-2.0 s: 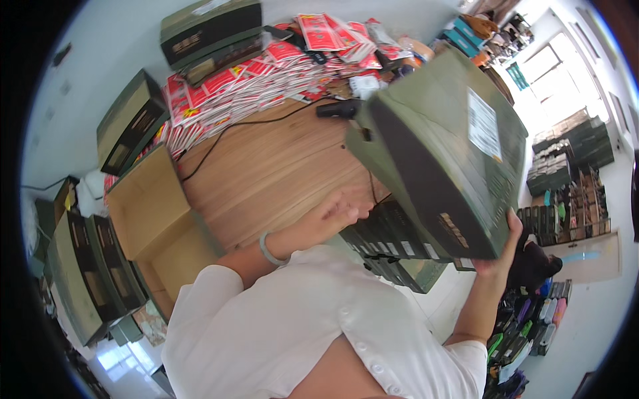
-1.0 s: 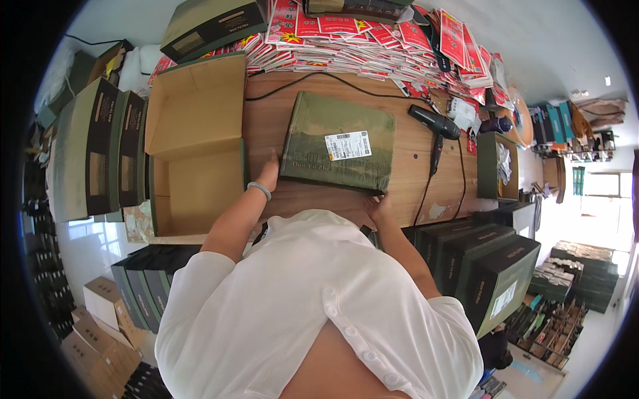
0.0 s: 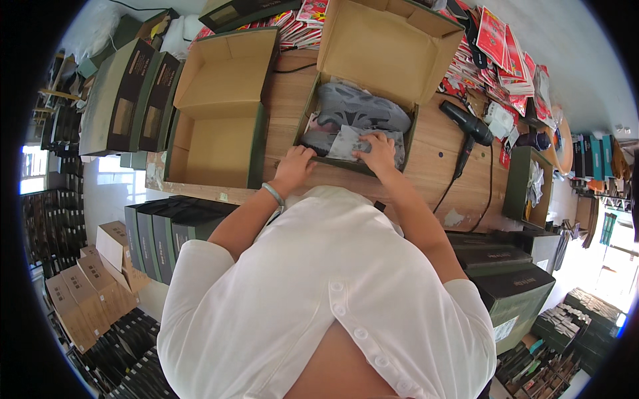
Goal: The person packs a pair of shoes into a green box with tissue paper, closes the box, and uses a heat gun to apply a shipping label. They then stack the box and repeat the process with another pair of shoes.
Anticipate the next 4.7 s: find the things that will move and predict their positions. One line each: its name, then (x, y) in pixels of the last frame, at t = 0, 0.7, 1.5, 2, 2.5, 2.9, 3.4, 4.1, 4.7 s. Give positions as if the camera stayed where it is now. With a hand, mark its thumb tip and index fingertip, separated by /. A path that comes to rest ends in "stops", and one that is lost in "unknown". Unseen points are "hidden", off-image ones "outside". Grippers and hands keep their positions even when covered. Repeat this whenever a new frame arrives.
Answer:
green shoebox with white shipping label: (364, 110) (349, 107) (137, 76) stops
patterned white tissue paper: (361, 146) (384, 97) (360, 53) (245, 92) (208, 101) (203, 104) (215, 98) (236, 108) (214, 104)
left hand: (313, 164)/(314, 155) (322, 171)/(311, 153) (283, 108)/(282, 97) (200, 151)/(204, 160) (185, 158)/(187, 164) (184, 155)/(185, 159) (192, 155)/(191, 160) (209, 166)/(206, 155) (203, 121)/(192, 103)
right hand: (359, 149)/(366, 139) (438, 61)/(443, 62) outside outside (223, 18)/(231, 13) (211, 92)/(207, 70) (220, 135)/(213, 114) (240, 169)/(237, 148) unknown

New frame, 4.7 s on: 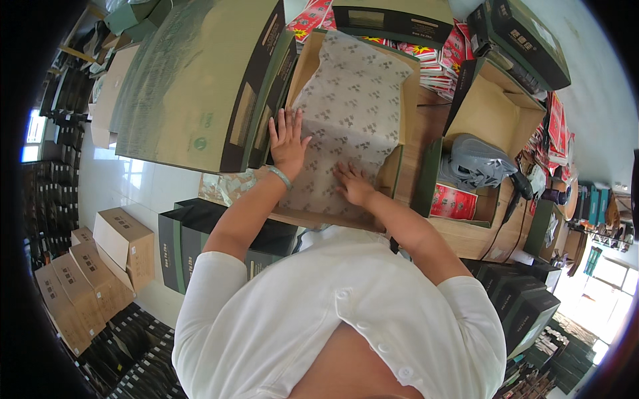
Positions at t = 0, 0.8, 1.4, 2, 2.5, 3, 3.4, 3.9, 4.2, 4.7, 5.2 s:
patterned white tissue paper: (344, 125) (342, 134) (344, 129) (369, 148) stops
gray sneaker: (481, 160) (481, 160) (481, 160) (481, 160) (473, 149) (480, 149) (431, 153) (422, 177) (443, 176) (439, 176) (383, 150)
left hand: (310, 135)/(302, 110) (312, 191)/(312, 154) (316, 156)/(308, 137) (295, 181)/(291, 161) (304, 187)/(288, 170) (303, 185)/(285, 171) (306, 185)/(288, 171) (428, 236)/(421, 206) (442, 232)/(439, 215) (439, 221)/(432, 215) (280, 206)/(295, 199)

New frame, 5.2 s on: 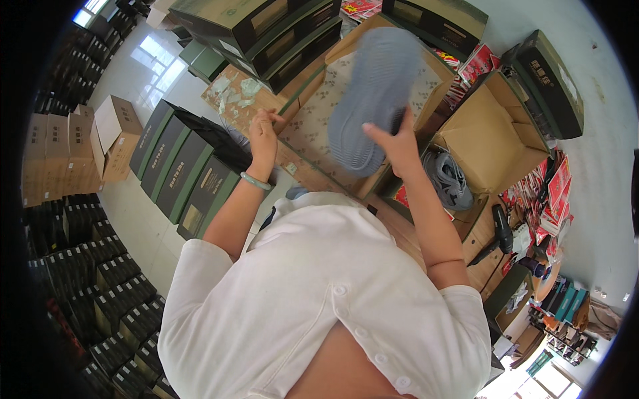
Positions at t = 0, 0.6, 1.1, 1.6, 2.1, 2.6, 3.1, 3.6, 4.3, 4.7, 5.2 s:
gray sneaker: (372, 100) (318, 143) (319, 152) (322, 150) (326, 150) (326, 150) (326, 150) (326, 149) (323, 156) stops
gray sneaker: (447, 180) (447, 180) (447, 180) (440, 172) (439, 187) (424, 204) (454, 206) (428, 190) (438, 194) (403, 126) (341, 122)
left hand: (261, 111)/(278, 118) (301, 128)/(286, 109) (298, 138)/(291, 117) (336, 127)/(338, 117) (335, 149)/(338, 141) (336, 148)/(337, 140) (335, 148)/(337, 141) (336, 151)/(337, 142) (325, 165)/(336, 156) stops
right hand: (369, 122)/(396, 97) (315, 169)/(326, 133) (392, 151)/(398, 141) (437, 196)/(465, 176) (429, 216)/(443, 195) (438, 225)/(455, 198) (474, 219)/(481, 190) (415, 180)/(437, 145) (436, 202)/(455, 192) (411, 148)/(440, 136) (345, 134)/(358, 116)

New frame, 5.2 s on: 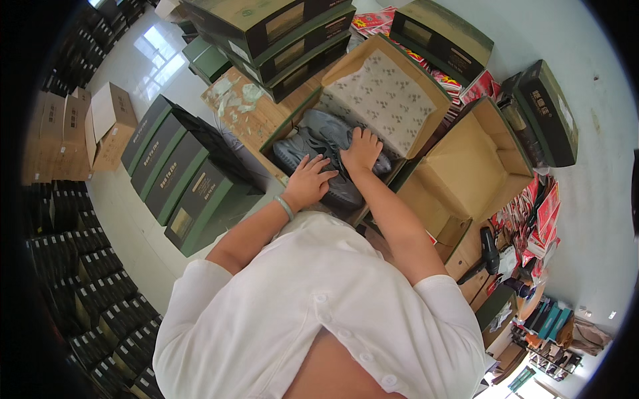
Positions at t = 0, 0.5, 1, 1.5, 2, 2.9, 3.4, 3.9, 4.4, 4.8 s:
red printed packet: (410, 230) (410, 230) (396, 225) (401, 115) (346, 112) (352, 125) (354, 127) stops
small printed card: hidden hidden hidden (417, 239) (417, 239) (417, 239) (417, 239) (400, 235) (386, 199) (371, 195)
right hand: (343, 150)/(357, 133) (383, 162)/(387, 152) (405, 229)/(414, 216) (414, 145)/(415, 139) (367, 130)/(366, 128) (356, 134)/(355, 131) (364, 142)/(364, 136) (407, 242)/(413, 226) (388, 198)/(387, 206) (366, 190)/(380, 202)

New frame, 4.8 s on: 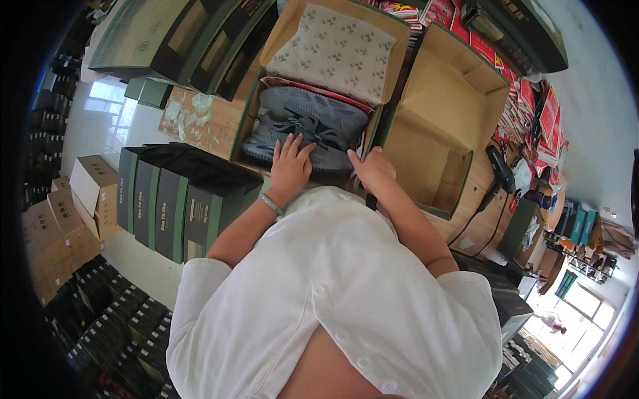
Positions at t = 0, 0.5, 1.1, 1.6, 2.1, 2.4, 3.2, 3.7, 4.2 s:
green shoebox without shipping label: (319, 95) (319, 95) (319, 95) (319, 95) (319, 95) (319, 95) (320, 90) (308, 104) (307, 113)
patterned white tissue paper: (334, 52) (332, 55) (314, 130) (307, 138) (309, 138) (309, 130) (302, 136) (302, 136) hidden
left hand: (306, 158)/(313, 143) (310, 162)/(314, 146) (239, 117)/(259, 119) (251, 113)/(253, 119) (254, 130)/(245, 117) (280, 177)/(274, 170) (237, 154)/(230, 144) (224, 145)/(234, 141) (245, 131)/(241, 124)
right hand: (353, 151)/(372, 157) (367, 69)/(379, 63) (341, 192)/(324, 189) (346, 193)/(332, 187) (330, 197)/(323, 181) (306, 199)/(308, 178) (385, 85)/(389, 93) (389, 100)/(384, 84) (351, 144)/(371, 135)

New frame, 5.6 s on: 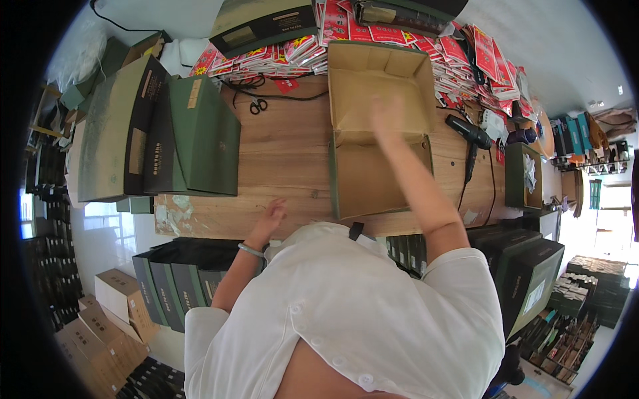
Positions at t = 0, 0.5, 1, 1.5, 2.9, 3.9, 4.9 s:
green shoebox with white shipping label: (381, 135) (363, 142) (341, 157) (315, 149) (359, 161) (314, 142) (294, 124)
black hair dryer: (471, 135) (471, 135) (471, 135) (471, 135) (455, 138) (432, 166) (425, 176)
left hand: (284, 206)/(282, 198) (304, 207)/(296, 198) (263, 180)/(266, 177) (260, 187)/(261, 192) (336, 215)/(339, 155) (307, 188)/(297, 147) (310, 170)/(314, 148)
right hand: (372, 101)/(386, 96) (416, 114)/(417, 118) (417, 161)/(417, 157) (420, 159)/(401, 155) (446, 153)/(447, 157) (425, 209)/(432, 196) (423, 215)/(425, 210)

